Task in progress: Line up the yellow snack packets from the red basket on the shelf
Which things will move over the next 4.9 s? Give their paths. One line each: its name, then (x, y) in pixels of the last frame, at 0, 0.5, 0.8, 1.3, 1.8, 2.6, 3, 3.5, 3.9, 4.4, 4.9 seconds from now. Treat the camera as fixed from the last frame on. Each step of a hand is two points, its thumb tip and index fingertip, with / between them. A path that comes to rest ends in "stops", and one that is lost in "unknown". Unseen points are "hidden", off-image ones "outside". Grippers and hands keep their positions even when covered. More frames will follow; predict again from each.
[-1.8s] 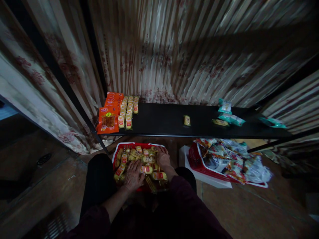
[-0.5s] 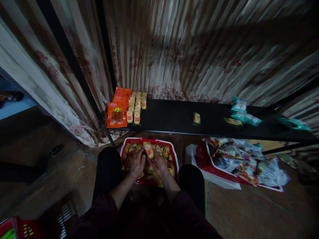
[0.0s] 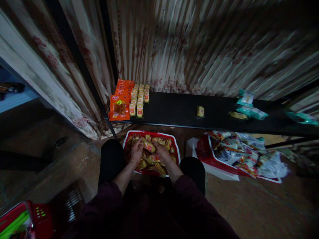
yellow snack packet with red label: (149, 146) (147, 142) (145, 142) (146, 141) (146, 141) (145, 138) (145, 138) (146, 138) (154, 137) (157, 126) (157, 114)
left hand: (141, 144)/(143, 138) (144, 145)/(144, 141) (144, 146)/(143, 140) (144, 145)/(144, 140) (143, 146)/(143, 142) (145, 144)/(143, 141) (145, 143)/(144, 141) (147, 143)/(146, 141) (151, 143)/(151, 137) (153, 137)/(154, 128) (153, 125)/(155, 117)
right hand: (153, 142)/(152, 143) (151, 142)/(150, 144) (149, 143)/(148, 142) (147, 145)/(148, 141) (147, 146)/(148, 142) (145, 149)/(144, 142) (148, 149)/(145, 142) (150, 149)/(148, 141) (151, 142)/(152, 139) (157, 131)/(156, 129) (157, 119)/(159, 116)

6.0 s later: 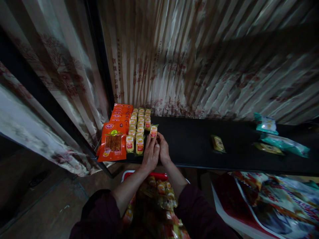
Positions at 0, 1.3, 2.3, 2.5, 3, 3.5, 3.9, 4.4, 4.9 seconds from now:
yellow snack packet with red label: (154, 131) (148, 128) stops
left hand: (159, 145)/(157, 136) (155, 139)/(154, 133) (154, 137)/(152, 131) (154, 137)/(152, 131) (154, 137)/(151, 131) (153, 137)/(151, 131) (153, 137)/(151, 131) (154, 138)/(151, 132) (156, 143)/(155, 136)
right hand: (155, 139)/(154, 133) (153, 136)/(151, 133) (154, 136)/(152, 130) (154, 136)/(151, 127) (151, 136)/(149, 128) (153, 136)/(151, 129) (154, 136)/(151, 129) (156, 139)/(151, 133) (156, 143)/(152, 137)

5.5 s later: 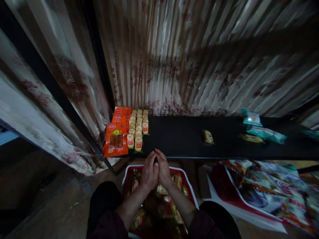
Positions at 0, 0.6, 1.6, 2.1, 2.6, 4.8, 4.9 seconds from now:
yellow snack packet with red label: hidden hidden (164, 209) (164, 195) (164, 196) (165, 182) (164, 180)
left hand: (156, 165)/(157, 155) (147, 209)/(150, 197) (160, 214)/(162, 201) (161, 187)/(161, 177) (161, 181)/(161, 176) unknown
right hand: (157, 161)/(152, 153) (156, 202)/(149, 195) (172, 210)/(167, 203) (167, 201)/(165, 191) (169, 202)/(166, 189) (173, 198)/(168, 185) (171, 197)/(168, 184)

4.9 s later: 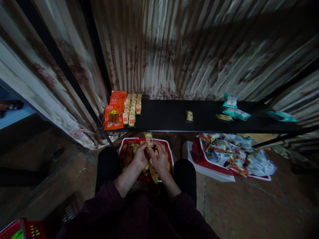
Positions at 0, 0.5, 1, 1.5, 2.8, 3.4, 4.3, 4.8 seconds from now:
yellow snack packet with red label: (149, 139) (149, 138) (146, 129) (143, 119) (139, 111) stops
left hand: (148, 144)/(149, 143) (150, 144)/(147, 142) (146, 136)/(147, 134) (144, 127)/(145, 123) (143, 118)/(141, 114) (143, 118)/(141, 115) (144, 122)/(143, 117) (145, 135)/(146, 130)
right hand: (152, 148)/(151, 142) (151, 146)/(151, 141) (148, 135)/(147, 132) (145, 125)/(145, 122) (143, 117)/(142, 113) (143, 117)/(142, 113) (145, 120)/(143, 115) (144, 132)/(141, 126)

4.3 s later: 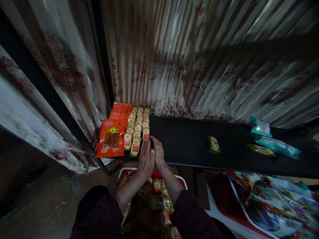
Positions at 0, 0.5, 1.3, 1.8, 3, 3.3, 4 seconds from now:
yellow snack packet with red label: hidden hidden (158, 206) (158, 202) (159, 205) (157, 213) (164, 202)
left hand: (153, 151)/(151, 142) (154, 174)/(155, 164) (150, 215)/(158, 202) (152, 207)/(155, 198) (153, 195)/(155, 196) (155, 195)/(155, 199) (162, 200)/(160, 195)
right hand: (153, 146)/(150, 137) (152, 166)/(147, 155) (165, 214)/(158, 197) (166, 203)/(164, 192) (171, 200)/(166, 193) (166, 207)/(163, 204) unknown

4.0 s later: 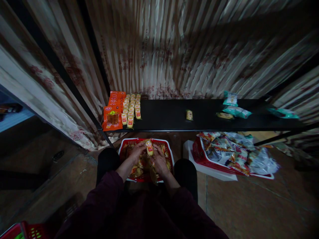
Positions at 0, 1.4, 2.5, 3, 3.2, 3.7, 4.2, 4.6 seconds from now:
yellow snack packet with red label: (150, 148) (152, 141) (146, 142) (145, 142) (145, 142) (148, 139) (145, 129) (142, 117)
left hand: (148, 147)/(148, 145) (150, 144)/(150, 141) (146, 144)/(145, 142) (145, 145)/(144, 142) (146, 144)/(145, 141) (145, 142)/(146, 139) (143, 135)/(146, 131) (142, 126)/(144, 121)

